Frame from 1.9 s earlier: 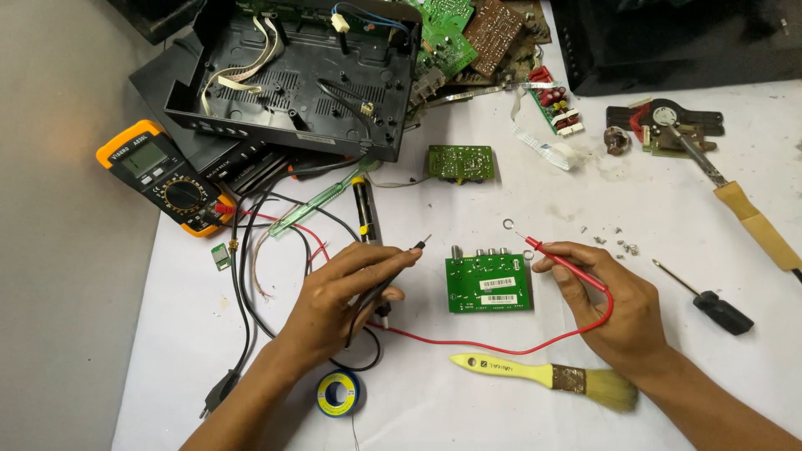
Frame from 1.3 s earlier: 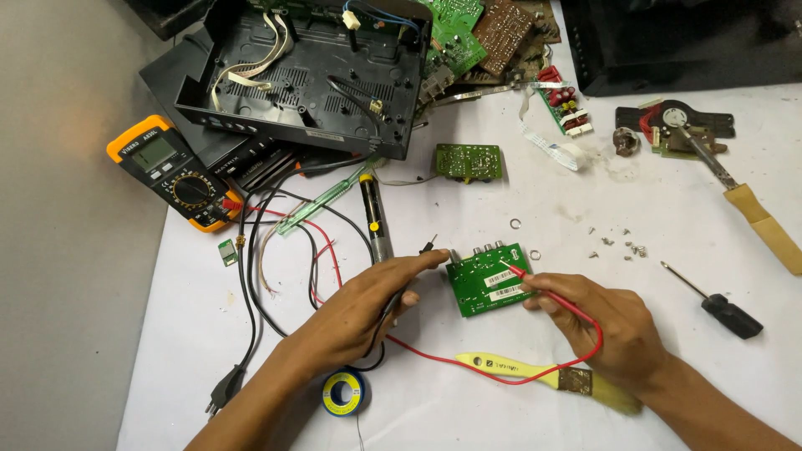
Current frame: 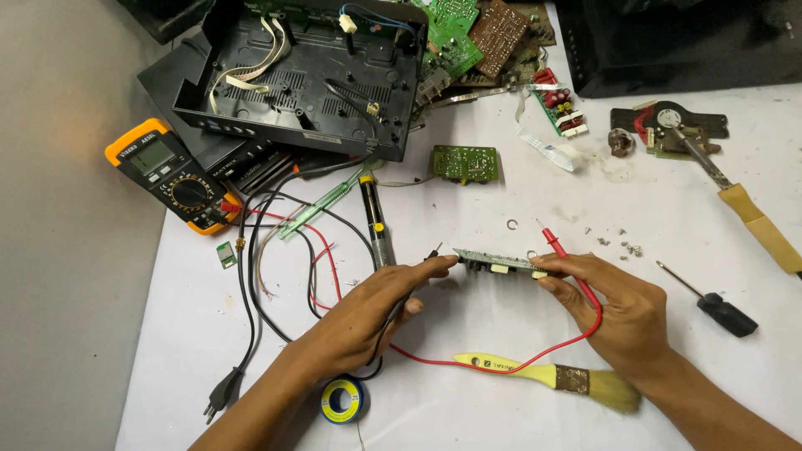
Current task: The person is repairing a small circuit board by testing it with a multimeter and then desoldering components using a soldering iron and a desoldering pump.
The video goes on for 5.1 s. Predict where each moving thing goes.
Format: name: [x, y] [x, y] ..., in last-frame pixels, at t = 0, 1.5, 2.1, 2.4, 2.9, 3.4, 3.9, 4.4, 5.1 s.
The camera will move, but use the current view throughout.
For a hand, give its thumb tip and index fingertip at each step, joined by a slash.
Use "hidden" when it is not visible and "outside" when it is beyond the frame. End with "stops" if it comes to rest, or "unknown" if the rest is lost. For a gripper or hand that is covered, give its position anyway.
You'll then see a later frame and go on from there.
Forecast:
green circuit board with white barcode labels: [499, 263] [526, 239] [497, 268] [495, 279] [484, 281] stops
red multimeter probe: [563, 256] [590, 240] [565, 255] [552, 257] [542, 265] [542, 273] [533, 279] [537, 272] [541, 267]
black multimeter probe: [419, 273] [411, 264] [399, 258] [401, 273] [418, 288] stops
left hand: [419, 301]/[446, 259] [409, 290]/[433, 240] [400, 278]/[416, 231] [410, 286]/[426, 243] [432, 290]/[437, 270] [433, 291]/[444, 270] stops
right hand: [544, 281]/[542, 265] [580, 249]/[572, 244] [546, 288]/[545, 271] [542, 295]/[535, 275] [533, 301]/[525, 286] [552, 285]/[533, 263] [544, 289]/[524, 271] [546, 278]/[527, 263] [548, 273]/[531, 260]

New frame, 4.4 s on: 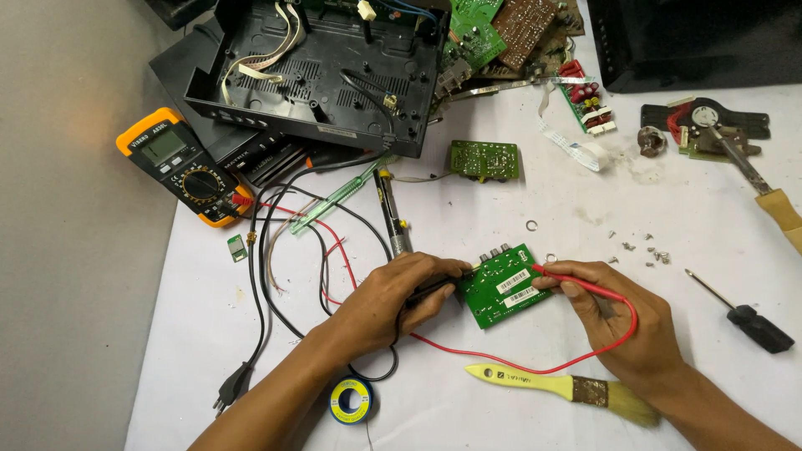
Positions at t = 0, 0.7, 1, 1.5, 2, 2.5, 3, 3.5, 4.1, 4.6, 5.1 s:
red multimeter probe: [559, 277] [563, 272] [562, 273] [555, 277] [554, 277] [554, 280] [543, 288] [542, 289] [543, 289] [543, 288] [536, 291]
right hand: [569, 284]/[548, 267] [570, 279]/[553, 264] [569, 279]/[552, 264] [560, 284]/[541, 268] [560, 285]/[542, 267] [558, 288]/[539, 272] [545, 298]/[525, 279] [545, 302]/[525, 280] [547, 300]/[526, 280] [546, 297]/[526, 278] [539, 301]/[522, 281]

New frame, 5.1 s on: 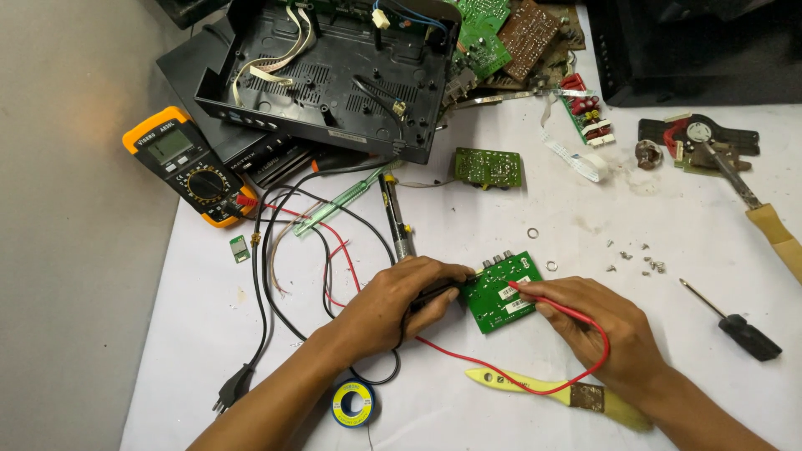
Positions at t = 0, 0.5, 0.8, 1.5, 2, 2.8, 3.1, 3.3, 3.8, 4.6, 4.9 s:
red multimeter probe: [538, 297] [537, 296] [539, 297] [536, 298] [536, 300] [537, 303] [533, 307] [532, 306] [523, 318] [501, 394] [537, 356]
black multimeter probe: [437, 291] [438, 290] [438, 291] [438, 291] [438, 292] [439, 290] [439, 290] [439, 290] [440, 290] [390, 237] [411, 221]
left hand: [453, 295]/[471, 276] [453, 294]/[469, 275] [452, 294]/[468, 277] [452, 295]/[468, 276] [453, 295]/[469, 276] [453, 293]/[469, 276] [453, 295]/[469, 276] [453, 295]/[469, 276] [453, 295]/[469, 278] [372, 260]/[406, 243] [384, 257]/[410, 239]
right hand: [541, 307]/[524, 287] [540, 308]/[524, 287] [543, 306]/[525, 287] [538, 308]/[522, 288] [537, 311]/[523, 291] [540, 307]/[521, 294] [537, 314]/[518, 299] [537, 315]/[515, 297] [524, 330]/[504, 306] [520, 404]/[492, 399] [539, 334]/[529, 290]

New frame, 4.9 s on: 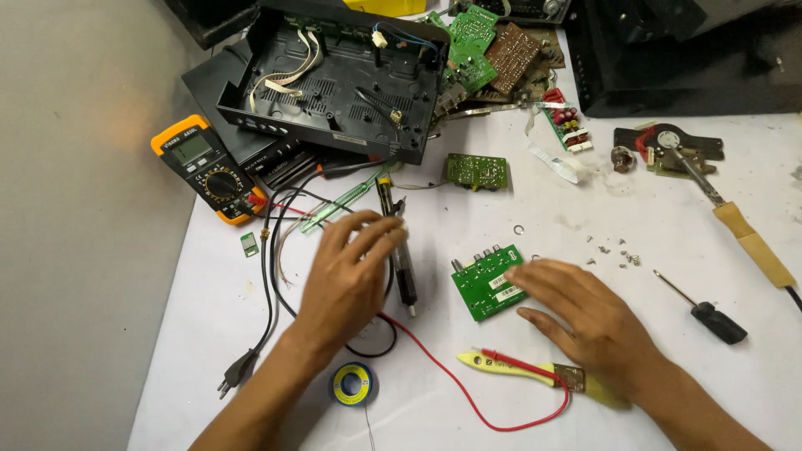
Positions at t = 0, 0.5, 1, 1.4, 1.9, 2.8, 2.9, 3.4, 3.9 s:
green circuit board with white barcode labels: [494, 283] [495, 274] [498, 265] [499, 265] [514, 265] [506, 282] stops
left hand: [380, 247]/[405, 230] [475, 299]/[459, 255] [465, 281]/[464, 249] [463, 280]/[465, 250] [465, 287]/[476, 253] [470, 297]/[464, 264] stops
right hand: [522, 316]/[511, 274] [501, 295]/[500, 252] [526, 280]/[511, 254] [527, 282]/[510, 257] [551, 269]/[573, 304] [510, 299]/[512, 271] [512, 298]/[511, 272] [519, 301]/[515, 279] [524, 317]/[536, 279]

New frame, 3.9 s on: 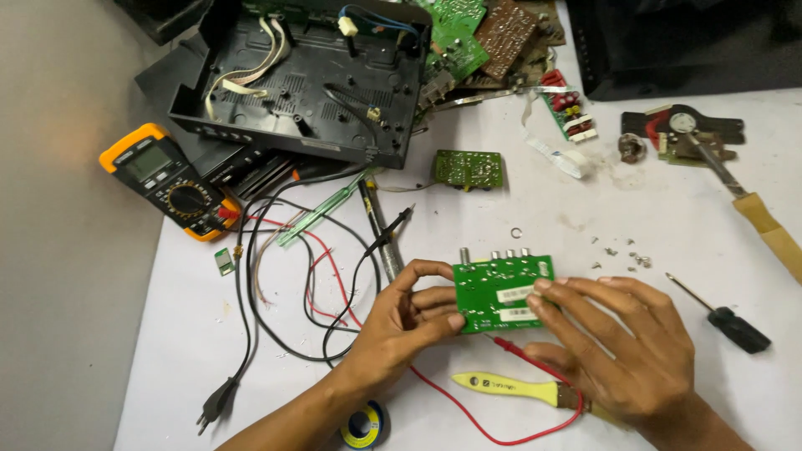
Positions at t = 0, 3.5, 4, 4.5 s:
green circuit board with white barcode labels: [505, 293] [498, 271] stops
soldering iron with wooden handle: [749, 205] hidden hidden outside
left hand: [459, 321]/[455, 279] [346, 295]/[351, 291] [341, 296]/[338, 307] [325, 298]/[350, 285]

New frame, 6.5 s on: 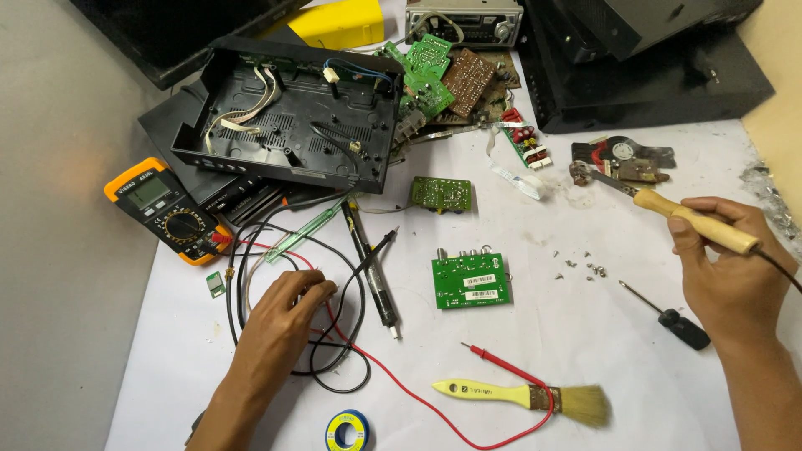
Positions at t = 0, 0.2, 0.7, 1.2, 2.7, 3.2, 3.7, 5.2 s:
soldering iron with wooden handle: [648, 198] [647, 199] [643, 199] [643, 199] [691, 206] [632, 237] [573, 278] [563, 278]
left hand: [304, 303]/[330, 287] [302, 303]/[331, 286] [300, 307]/[332, 286] [298, 309]/[332, 287] [324, 292]/[331, 280] [329, 290]/[334, 280] [331, 288]/[340, 276] [340, 294]/[351, 281]
right hand: [677, 211]/[695, 204] [675, 211]/[693, 203] [672, 212]/[689, 206] [674, 212]/[689, 205] [769, 204]/[729, 206] [692, 231]/[664, 232] [606, 267]/[602, 272] [595, 268]/[592, 271]

